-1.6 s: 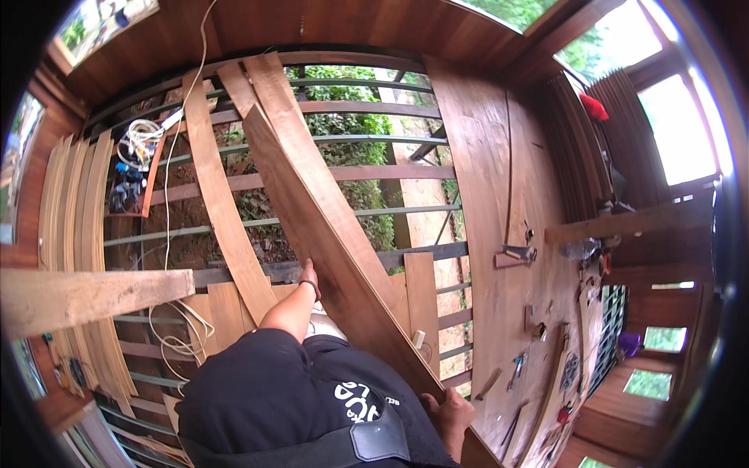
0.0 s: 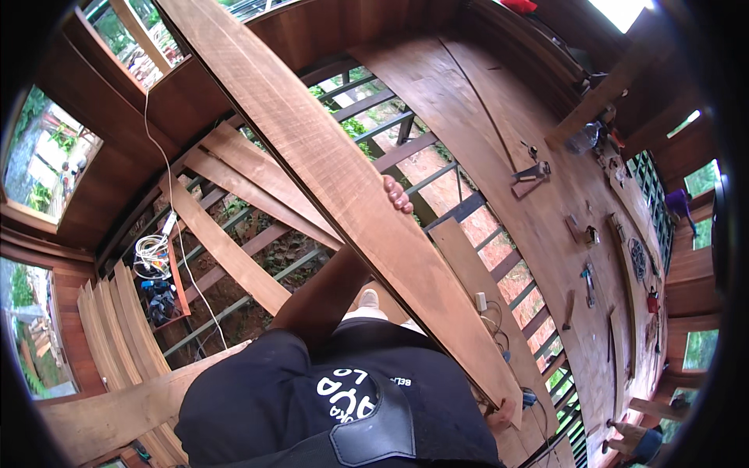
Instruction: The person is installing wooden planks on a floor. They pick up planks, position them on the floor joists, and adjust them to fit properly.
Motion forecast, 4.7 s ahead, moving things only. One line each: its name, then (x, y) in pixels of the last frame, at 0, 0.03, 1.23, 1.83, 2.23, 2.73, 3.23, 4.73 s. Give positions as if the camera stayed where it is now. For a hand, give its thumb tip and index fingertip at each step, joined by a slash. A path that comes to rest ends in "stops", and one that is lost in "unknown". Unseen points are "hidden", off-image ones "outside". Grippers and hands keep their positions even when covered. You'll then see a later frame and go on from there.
long dark-grained wooden plank: (355, 211) (349, 205) (426, 321) (443, 337) (452, 342) (455, 345) (450, 355) (530, 327)
left hand: (368, 179)/(377, 184) (371, 175)/(380, 180) (277, 224)/(285, 226) (321, 209)/(329, 214) (368, 192)/(374, 200) (384, 186)/(390, 195) (381, 193)/(387, 202) (449, 215)/(454, 227)
right hand: (491, 394)/(499, 397) (490, 392)/(498, 395) (501, 379)/(519, 375) (499, 380)/(517, 375) (497, 382)/(516, 378) (497, 386)/(517, 382) (489, 395)/(512, 394) (591, 370)/(585, 378)

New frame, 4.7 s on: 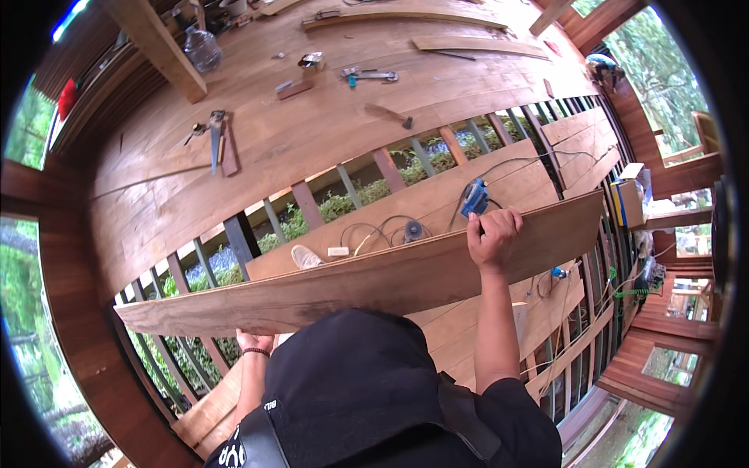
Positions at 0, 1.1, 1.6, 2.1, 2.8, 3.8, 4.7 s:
long dark-grained wooden plank: (369, 284) (352, 237) (330, 245) (318, 247) (250, 254) (318, 228) (319, 241)
left hand: (236, 323)/(251, 310) (231, 289)/(245, 280) (247, 311)/(265, 301) (256, 332)/(266, 318) (189, 310)/(204, 302) (225, 256)/(234, 253) (228, 256)/(233, 257)
right hand: (474, 215)/(481, 229) (437, 135)/(448, 145) (452, 113)/(461, 121) (400, 84)/(409, 90) (299, 125)/(308, 131) (343, 165)/(349, 171) (375, 196)/(388, 196)

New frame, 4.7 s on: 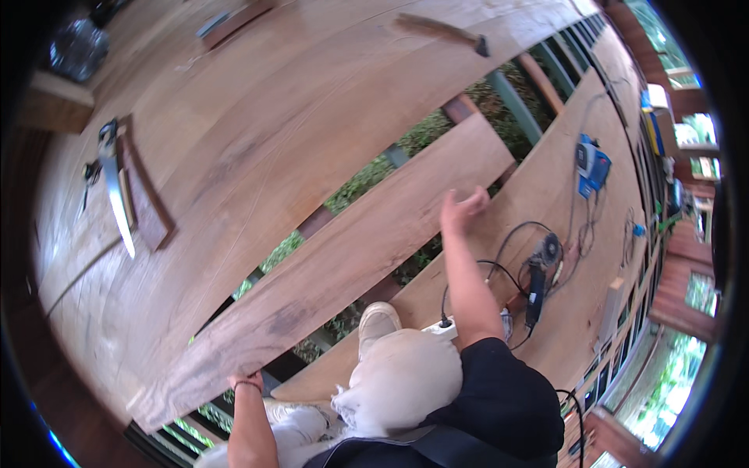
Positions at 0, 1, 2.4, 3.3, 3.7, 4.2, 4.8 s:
long dark-grained wooden plank: (342, 260) (260, 327) (244, 350) (243, 344) (243, 344) (244, 344) (237, 337)
thin white string: hidden (224, 265) (228, 275) (146, 236) hidden hidden hidden
left hand: (229, 364)/(236, 357) (258, 359)/(278, 349) (214, 306)/(212, 302) (132, 270)/(137, 268) (160, 328)/(158, 329) (218, 386)/(228, 380) (219, 375)/(224, 374)
right hand: (454, 190)/(480, 186) (469, 150)/(476, 170) (340, 229)/(336, 215) (341, 227)/(336, 211) (382, 205)/(387, 189) (435, 178)/(439, 186) (428, 171)/(431, 175)

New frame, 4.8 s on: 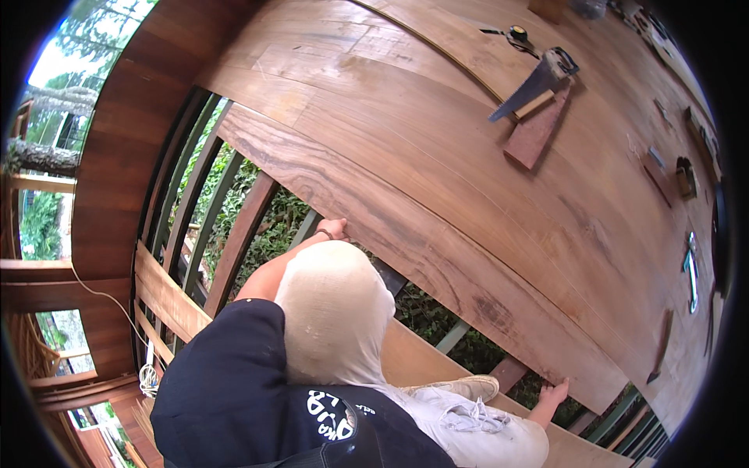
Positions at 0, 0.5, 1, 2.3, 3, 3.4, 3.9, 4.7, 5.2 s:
long dark-grained wooden plank: (415, 246) (468, 287) (484, 300) (400, 242) (356, 195) (352, 195) (331, 186) (344, 193) (339, 196)
left hand: (344, 217)/(346, 222) (338, 214)/(333, 224) (330, 203)/(330, 213) (310, 220)/(318, 229) (308, 181)/(312, 199) (309, 188)/(314, 199) (279, 127)/(260, 125) (261, 221)/(286, 225) (281, 183)/(300, 189)
right hand: (570, 376)/(563, 377) (561, 371)/(556, 367) (560, 370)/(554, 366) (575, 357)/(574, 361) (437, 141)/(452, 118) stops

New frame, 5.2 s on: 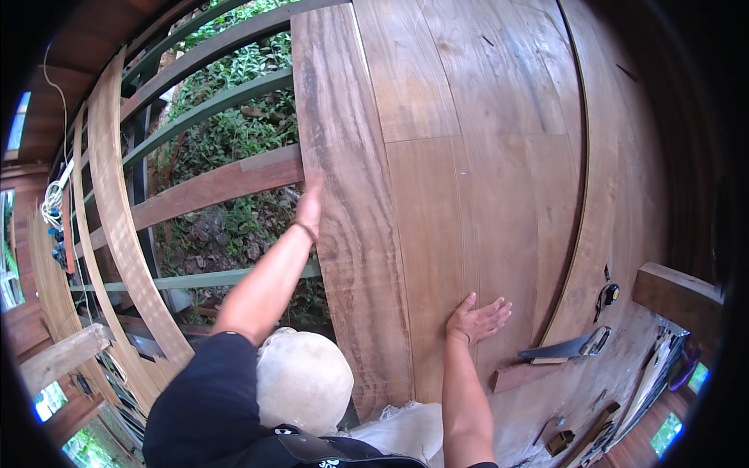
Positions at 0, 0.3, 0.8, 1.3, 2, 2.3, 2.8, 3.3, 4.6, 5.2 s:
long dark-grained wooden plank: (357, 234) (369, 222) (368, 197) (366, 193) (361, 200) (363, 196) (364, 187) (363, 186) (359, 211) (352, 222)
left hand: (314, 171)/(327, 177) (312, 166)/(306, 175) (327, 122)/(317, 140) (325, 117)/(314, 134) (324, 113)/(313, 131) (325, 110)/(315, 129) (329, 99)/(325, 115) (327, 99)/(324, 113) (361, 193)/(361, 168) (386, 170)/(382, 135)

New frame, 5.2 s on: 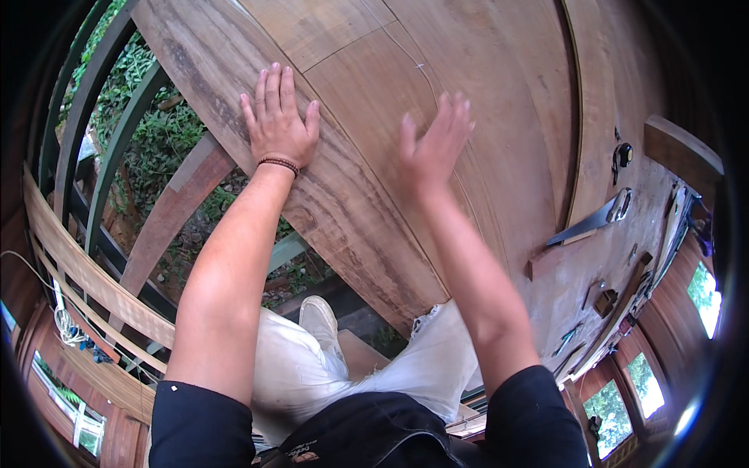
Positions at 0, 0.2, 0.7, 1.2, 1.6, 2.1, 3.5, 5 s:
long dark-grained wooden plank: (307, 181) (308, 175) (308, 185) (325, 189) (337, 193) (346, 189) (314, 136) (271, 119)
right hand: (398, 128)/(442, 100) (334, 229)/(342, 191) (326, 228)/(334, 186) unknown

